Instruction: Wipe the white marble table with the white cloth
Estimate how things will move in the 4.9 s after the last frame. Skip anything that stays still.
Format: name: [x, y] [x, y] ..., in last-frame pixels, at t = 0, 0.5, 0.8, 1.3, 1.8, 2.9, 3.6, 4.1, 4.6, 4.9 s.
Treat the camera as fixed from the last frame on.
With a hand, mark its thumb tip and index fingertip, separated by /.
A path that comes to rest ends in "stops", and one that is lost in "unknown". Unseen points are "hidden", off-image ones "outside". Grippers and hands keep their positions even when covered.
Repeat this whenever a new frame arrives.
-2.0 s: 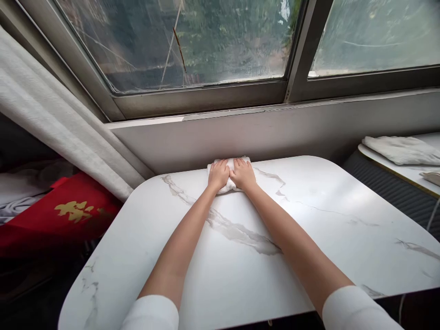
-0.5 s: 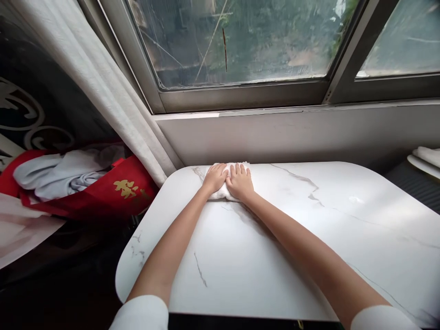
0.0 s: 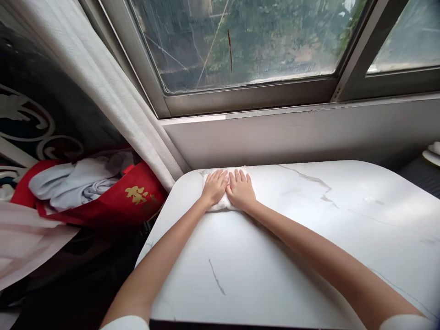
white wiping cloth: [226, 191] [186, 275] [178, 246] [202, 182] [195, 197] [232, 181] [252, 249] [269, 244] [261, 179] [267, 185]
left hand: [226, 178]/[227, 172] [180, 253]/[190, 231] [175, 227]/[182, 213] [198, 168]/[204, 167] [192, 183]/[197, 179] [230, 169]/[231, 166] [252, 234]/[248, 215] [260, 222]/[261, 209] [260, 167]/[258, 164] [268, 173]/[264, 169]
right hand: [228, 185]/[230, 173] [179, 280]/[188, 234] [177, 235]/[181, 215] [203, 174]/[204, 167] [196, 190]/[198, 178] [233, 173]/[232, 166] [251, 242]/[246, 215] [271, 232]/[262, 209] [263, 172]/[258, 164] [271, 179]/[267, 170]

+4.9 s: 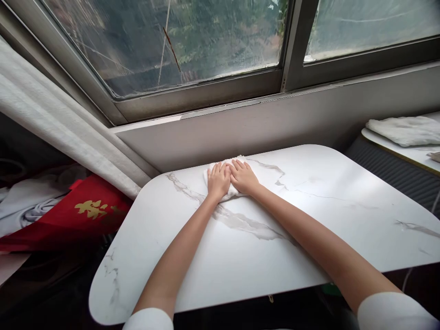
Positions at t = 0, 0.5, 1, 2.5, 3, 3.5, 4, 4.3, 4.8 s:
white wiping cloth: [228, 180] [266, 257] [267, 193] [351, 217] [310, 161] [348, 176] [388, 246] [362, 236] [299, 168]
left hand: [227, 168]/[226, 164] [269, 242]/[261, 215] [268, 181]/[263, 172] [366, 202]/[342, 186] [317, 148]/[303, 145] [366, 163]/[339, 155] [425, 239]/[376, 207] [367, 219]/[351, 198] [298, 157]/[290, 150]
right hand: [230, 173]/[228, 165] [267, 248]/[256, 218] [267, 183]/[261, 172] [350, 205]/[336, 187] [310, 153]/[302, 147] [349, 170]/[338, 158] [396, 242]/[383, 210] [362, 228]/[351, 200] [300, 161]/[295, 153]

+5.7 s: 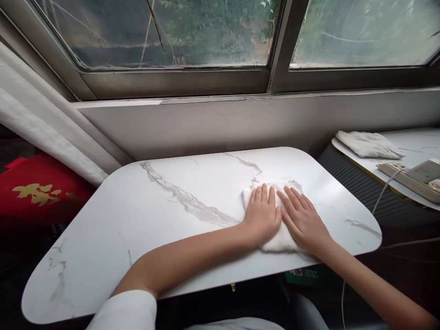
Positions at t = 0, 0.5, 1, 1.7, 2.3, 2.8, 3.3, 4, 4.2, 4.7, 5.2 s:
white wiping cloth: [277, 217] [255, 223] [233, 166] [228, 214] [191, 206] [183, 170] [159, 216] [142, 205] [147, 182] [130, 189] [88, 274]
left hand: [280, 207]/[272, 189] [257, 205]/[252, 192] [232, 153]/[229, 151] [227, 199]/[226, 184] [187, 189]/[192, 180] [179, 155]/[186, 154] [155, 193]/[166, 185] [135, 186]/[149, 180] [141, 165]/[153, 164] [124, 170]/[138, 168] [78, 248]/[103, 225]
right hand: [282, 211]/[277, 191] [254, 213]/[250, 192] [232, 160]/[231, 152] [229, 206]/[225, 186] [190, 201]/[191, 181] [182, 163]/[185, 154] [150, 210]/[160, 190] [140, 197]/[149, 178] [146, 175]/[154, 161] [129, 182]/[135, 167] [78, 270]/[91, 234]

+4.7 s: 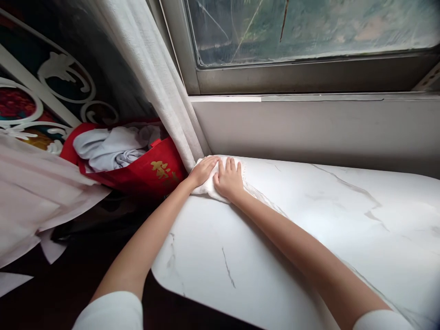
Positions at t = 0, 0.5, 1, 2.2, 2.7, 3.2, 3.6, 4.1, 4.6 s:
white wiping cloth: [214, 180] [195, 257] [214, 187] [284, 286] [282, 178] [318, 201] [383, 310] [411, 252] [403, 194]
left hand: [214, 160]/[221, 160] [191, 229]/[202, 211] [215, 167]/[220, 166] [281, 258]/[279, 224] [287, 161]/[283, 155] [325, 184]/[311, 174] [403, 290]/[368, 244] outside/[399, 209] [433, 181]/[397, 168]
right hand: [217, 174]/[221, 160] [191, 250]/[196, 218] [215, 178]/[216, 166] [280, 268]/[269, 229] [285, 166]/[282, 157] [320, 188]/[315, 174] [374, 281]/[358, 240] [401, 229]/[385, 205] [404, 181]/[389, 168]

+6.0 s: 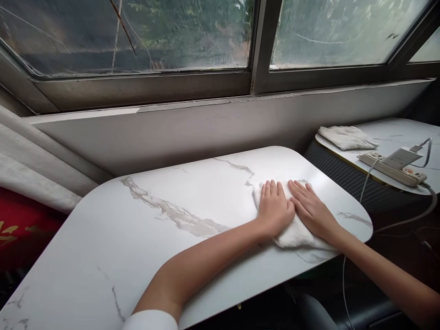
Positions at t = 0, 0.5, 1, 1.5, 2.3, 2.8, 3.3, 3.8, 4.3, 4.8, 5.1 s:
white wiping cloth: [291, 214] [255, 165] [252, 181] [255, 264] [212, 173] [205, 189] [180, 289] [175, 200] [168, 184] [123, 282] [102, 306]
left hand: [289, 198]/[280, 183] [252, 153]/[248, 149] [249, 171]/[244, 162] [252, 249]/[252, 217] [208, 160]/[211, 156] [202, 176]/[204, 168] [182, 258]/[189, 229] [172, 185]/[177, 176] [161, 172]/[167, 167] [117, 257]/[132, 230] [97, 278]/[113, 245]
right hand: [292, 198]/[284, 180] [256, 154]/[254, 149] [252, 169]/[249, 162] [251, 251]/[246, 219] [209, 162]/[209, 156] [203, 179]/[204, 169] [176, 289]/[175, 241] [173, 193]/[173, 178] [166, 180]/[166, 168] [112, 285]/[118, 246] [88, 312]/[92, 265]

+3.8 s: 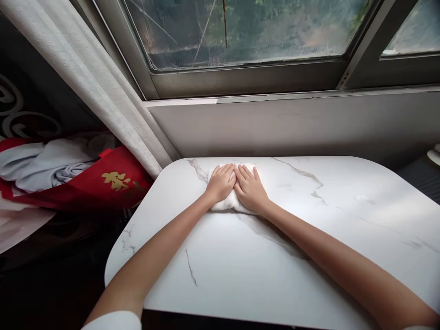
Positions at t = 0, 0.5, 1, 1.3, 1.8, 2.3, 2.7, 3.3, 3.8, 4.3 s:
white wiping cloth: [234, 189] [227, 172] [196, 248] [181, 261] [201, 175] [184, 176] [154, 247] [177, 194] [203, 176] [215, 254]
left hand: [234, 174]/[237, 167] [224, 160]/[227, 156] [192, 225]/[202, 205] [178, 236]/[188, 213] [200, 164]/[205, 158] [185, 165]/[190, 159] [153, 227]/[164, 207] [176, 180]/[182, 173] [202, 165]/[206, 159] [213, 234]/[217, 209]
right hand: [235, 182]/[234, 168] [227, 168]/[227, 157] [190, 247]/[193, 216] [175, 261]/[176, 224] [201, 170]/[200, 160] [184, 172]/[186, 160] [145, 251]/[152, 219] [176, 187]/[177, 173] [204, 171]/[206, 159] [216, 250]/[211, 219]

